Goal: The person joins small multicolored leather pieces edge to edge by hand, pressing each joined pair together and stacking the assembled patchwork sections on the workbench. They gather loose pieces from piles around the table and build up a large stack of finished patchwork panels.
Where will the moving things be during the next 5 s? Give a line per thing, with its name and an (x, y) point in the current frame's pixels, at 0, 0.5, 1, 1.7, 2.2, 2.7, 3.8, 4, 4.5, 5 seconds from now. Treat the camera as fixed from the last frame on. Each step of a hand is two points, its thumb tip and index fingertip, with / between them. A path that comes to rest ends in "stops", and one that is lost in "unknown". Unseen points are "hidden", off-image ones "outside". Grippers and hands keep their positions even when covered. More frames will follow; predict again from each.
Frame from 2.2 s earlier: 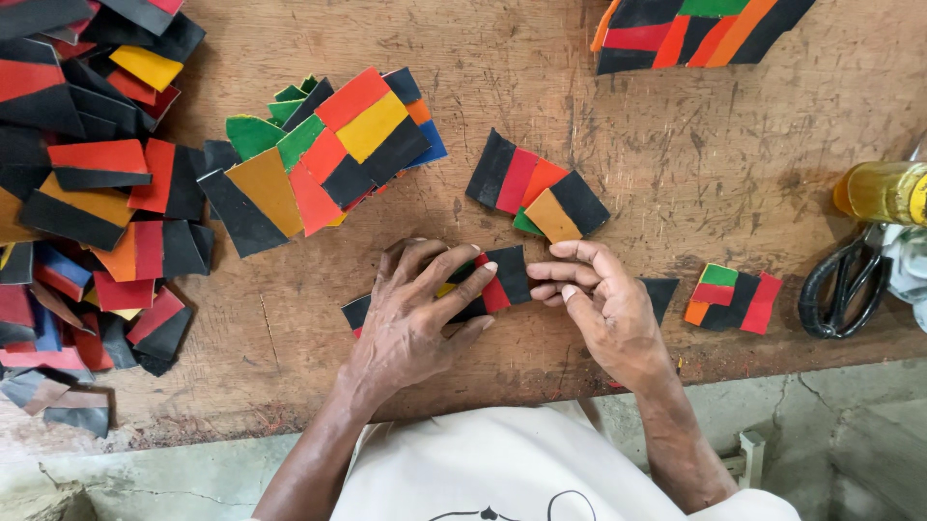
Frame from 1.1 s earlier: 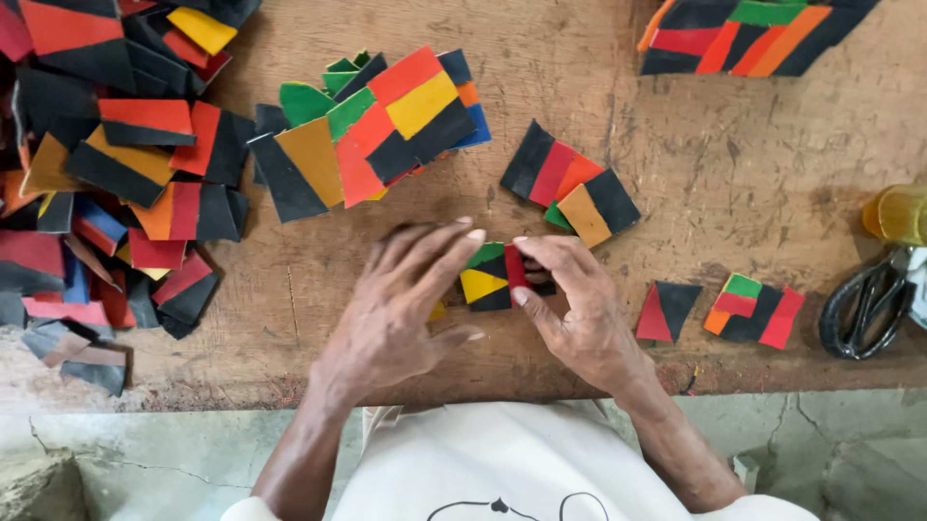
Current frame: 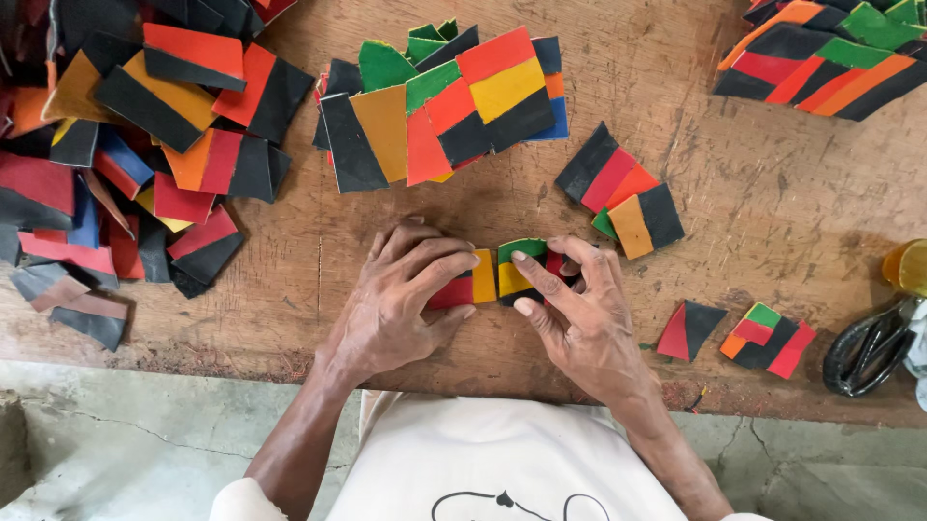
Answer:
black, red and yellow leather piece: (461, 279) (464, 279) (464, 279) (463, 277) (465, 278) (466, 276) (468, 271) (464, 278) (460, 265) (458, 258)
patchwork leather piece with yellow triangle: (545, 269) (544, 270) (545, 270) (545, 271) (547, 272) (546, 271) (543, 280) stops
left hand: (465, 317)/(473, 261) (470, 313)/(476, 258) (468, 310)/(481, 279) (468, 312)/(483, 279) (465, 324)/(483, 234) (416, 318)/(405, 228) (488, 292)/(486, 249) (485, 296)/(488, 242) (489, 284)/(484, 220) (488, 283)/(475, 223)
right hand: (516, 305)/(516, 258) (517, 300)/(508, 259) (516, 300)/(509, 259) (521, 298)/(511, 259) (535, 308)/(492, 275) (527, 301)/(494, 274) (515, 272)/(519, 242) (515, 281)/(517, 247) (519, 279)/(527, 263) (512, 282)/(518, 261)

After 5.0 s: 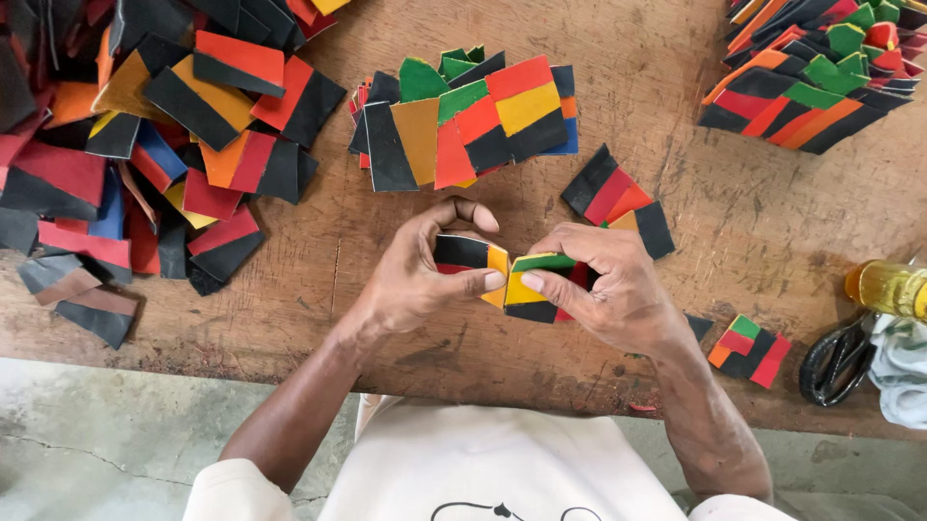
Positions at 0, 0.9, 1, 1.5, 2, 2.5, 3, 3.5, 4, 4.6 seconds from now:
black, red and yellow leather piece: (471, 263) (470, 255) (470, 255) (469, 253) (467, 253) (469, 254) (465, 245) (476, 250) (481, 256) (475, 250)
patchwork leather piece with yellow triangle: (553, 287) (555, 280) (555, 280) (554, 279) (552, 278) (550, 278) (560, 270) (579, 246) (570, 239) (579, 251)
left hand: (502, 284)/(489, 230) (496, 260)/(479, 220) (496, 258)/(479, 221) (498, 259)/(477, 222) (496, 258)/(478, 222) (492, 257)/(482, 223) (492, 250)/(475, 211) (502, 264)/(511, 232) (505, 271)/(515, 247) (501, 256)/(507, 236)
right hand: (525, 284)/(530, 265) (522, 256)/(528, 250) (523, 255)/(526, 250) (521, 253)/(526, 245) (514, 253)/(519, 244) (512, 251)/(518, 247) (592, 274)/(582, 184) (546, 270)/(545, 248) (553, 264)/(536, 256) (540, 267)/(539, 248)

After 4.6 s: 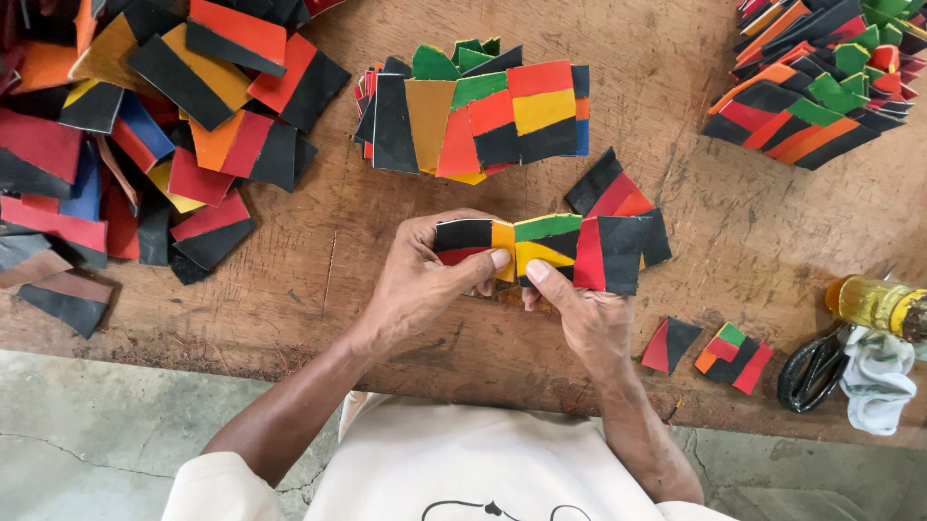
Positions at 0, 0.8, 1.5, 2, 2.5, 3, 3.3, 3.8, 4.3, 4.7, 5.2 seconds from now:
black, red and yellow leather piece: (475, 247) (476, 236) (472, 237) (475, 243) (466, 255) (432, 120) stops
patchwork leather piece with yellow triangle: (577, 253) (577, 243) (574, 244) (574, 246) (561, 265) (530, 117) stops
black and tan leather piece: (650, 239) (650, 239) (650, 239) (650, 239) (650, 239) (650, 239) (650, 239) (647, 243) (596, 273) (569, 272) (556, 257)
patchwork leather piece with orange stripes: (608, 192) (608, 192) (608, 192) (608, 192) (608, 192) (608, 192) (608, 192) (608, 192) (628, 219) (637, 248) (639, 236)
left hand: (504, 256)/(510, 235) (503, 255)/(505, 225) (503, 261)/(505, 221) (506, 259)/(513, 231) (504, 261)/(505, 246) (484, 160)/(408, 31) (553, 257)/(553, 232) (605, 275)/(618, 221) (601, 279)/(597, 271) (551, 284)/(549, 243) (548, 269)/(545, 216)
right hand: (540, 268)/(540, 249) (535, 261)/(532, 245) (533, 266)/(532, 251) (543, 261)/(543, 239) (528, 275)/(531, 248) (630, 163)/(657, 128) (703, 224)/(727, 200) (617, 257)/(664, 225) (648, 225)/(646, 212) (657, 251)/(663, 235) (660, 254)/(661, 235)

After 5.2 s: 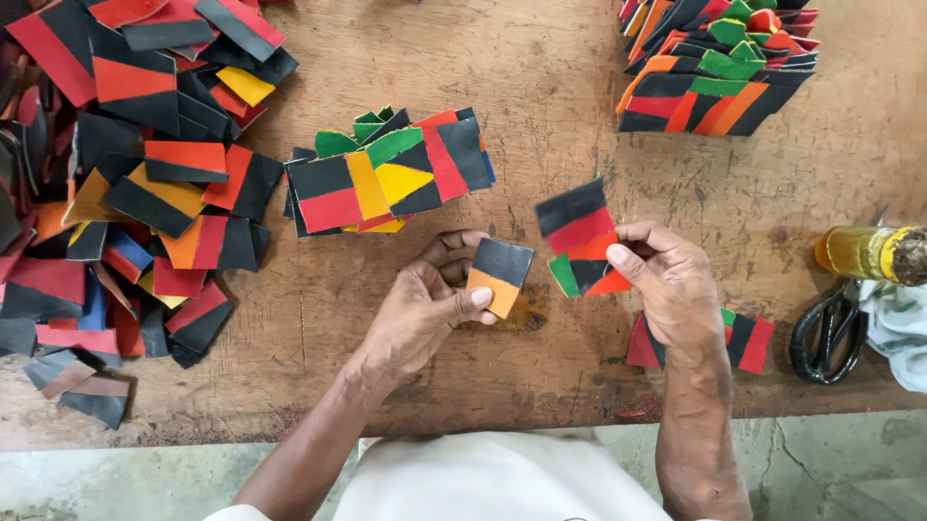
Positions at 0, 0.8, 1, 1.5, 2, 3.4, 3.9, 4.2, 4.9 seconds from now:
black and tan leather piece: (498, 278) (469, 282) (419, 295) (395, 300) (395, 300) (395, 300) (391, 301) (414, 296) (413, 310)
patchwork leather piece with orange stripes: (582, 240) (569, 275) (528, 288) (514, 285) (492, 298) (505, 301) (499, 299) stops
left hand: (488, 291)/(485, 242) (460, 290)/(447, 251) (411, 314)/(395, 277) (506, 339)/(507, 255) (497, 343)/(504, 267) (505, 343)/(520, 290) (463, 362)/(465, 331) (454, 353)/(454, 302) (422, 348)/(424, 294)
right hand: (614, 252)/(611, 233) (586, 294)/(579, 269) (545, 326)/(535, 313) (530, 338)/(574, 298) (567, 328)/(581, 285) (552, 307)/(555, 266) (545, 312)/(547, 272) (530, 313)/(535, 273) (493, 334)/(475, 295)

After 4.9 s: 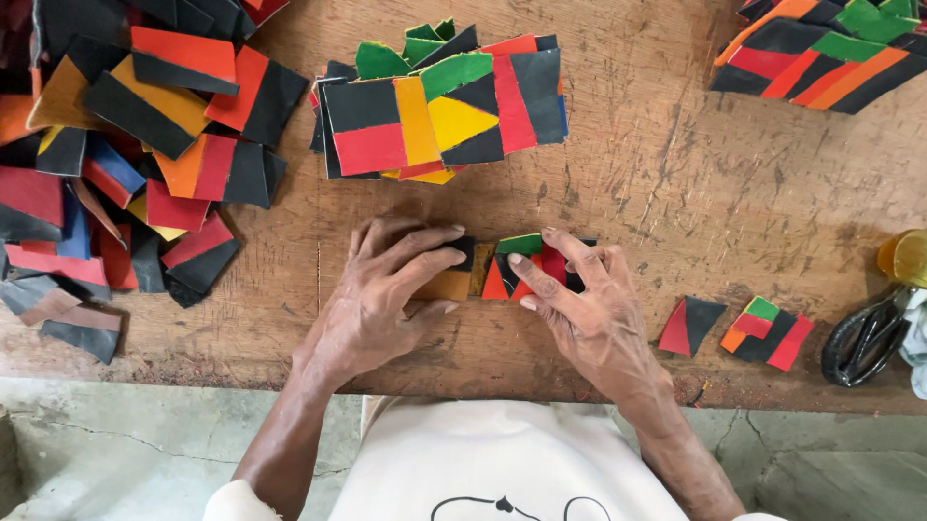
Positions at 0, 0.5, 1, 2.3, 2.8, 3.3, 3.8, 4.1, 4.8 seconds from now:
black and tan leather piece: (442, 269) (457, 270) (458, 270) (467, 271) (460, 269) (458, 275) (488, 284) (542, 256) (581, 208)
patchwork leather piece with orange stripes: (536, 269) (539, 269) (539, 269) (536, 272) (542, 285) (530, 294) (559, 308) (626, 275) (661, 227)
red and black leather piece: (691, 326) (691, 326) (691, 326) (691, 326) (691, 326) (691, 326) (691, 326) (691, 326) (672, 335)
left hand: (448, 312)/(459, 255) (460, 310)/(463, 248) (463, 308)/(464, 247) (467, 289)/(465, 246) (495, 294)/(474, 253) (487, 297)/(478, 267) (537, 305)/(529, 275) (611, 275)/(597, 244) (653, 369)/(692, 304)
right hand: (525, 304)/(514, 261) (529, 303)/(509, 264) (528, 302)/(510, 264) (513, 266)/(518, 248) (521, 288)/(525, 262) (516, 295)/(517, 279) (561, 306)/(569, 281) (733, 313)/(773, 266) (713, 359)/(774, 301)

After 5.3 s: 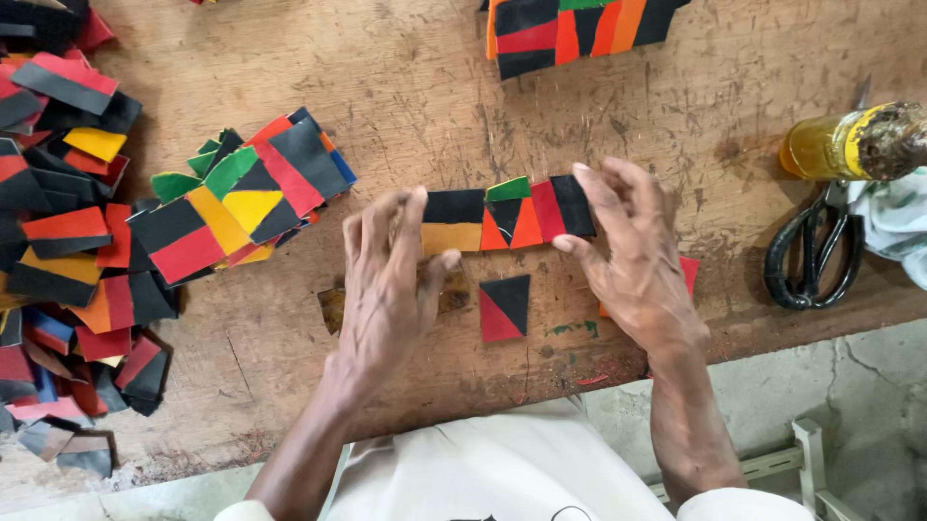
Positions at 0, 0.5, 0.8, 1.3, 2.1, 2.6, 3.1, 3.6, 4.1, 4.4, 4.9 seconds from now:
black and tan leather piece: (452, 221) (457, 257) (461, 276) (400, 241) (400, 241) (400, 241) (403, 230) stops
patchwork leather piece with orange stripes: (537, 211) (541, 231) (532, 257) (615, 229) (402, 308) (407, 304) (402, 305) (403, 304) (410, 302) (408, 301) (390, 308)
red and black leather piece: (504, 308) (504, 308) (504, 308) (504, 308) (504, 308) (504, 308) (504, 308) (504, 308) (504, 308) (507, 309) (510, 340)
stained brown rectangular slab: (391, 302) (391, 302) (377, 292) (402, 305) (342, 325) hidden hidden hidden hidden hidden (346, 326)
left hand: (454, 255)/(424, 189) (429, 261)/(408, 260) (467, 267)/(468, 252) (384, 337)/(388, 282) (374, 358)/(336, 275) (409, 344)/(385, 283) (413, 343)/(386, 293) (412, 340)/(397, 295) (419, 338)/(403, 297) (422, 338)/(404, 296) (425, 431)/(391, 377)
right hand: (548, 252)/(574, 171) (535, 249)/(523, 205) (515, 258)/(503, 242) (619, 219)/(629, 198) (409, 285)/(393, 260) (440, 215)/(411, 196) (446, 274)/(415, 247) (483, 268)/(460, 236) (486, 274)/(465, 250) (488, 296)/(482, 247) (503, 336)/(504, 307)

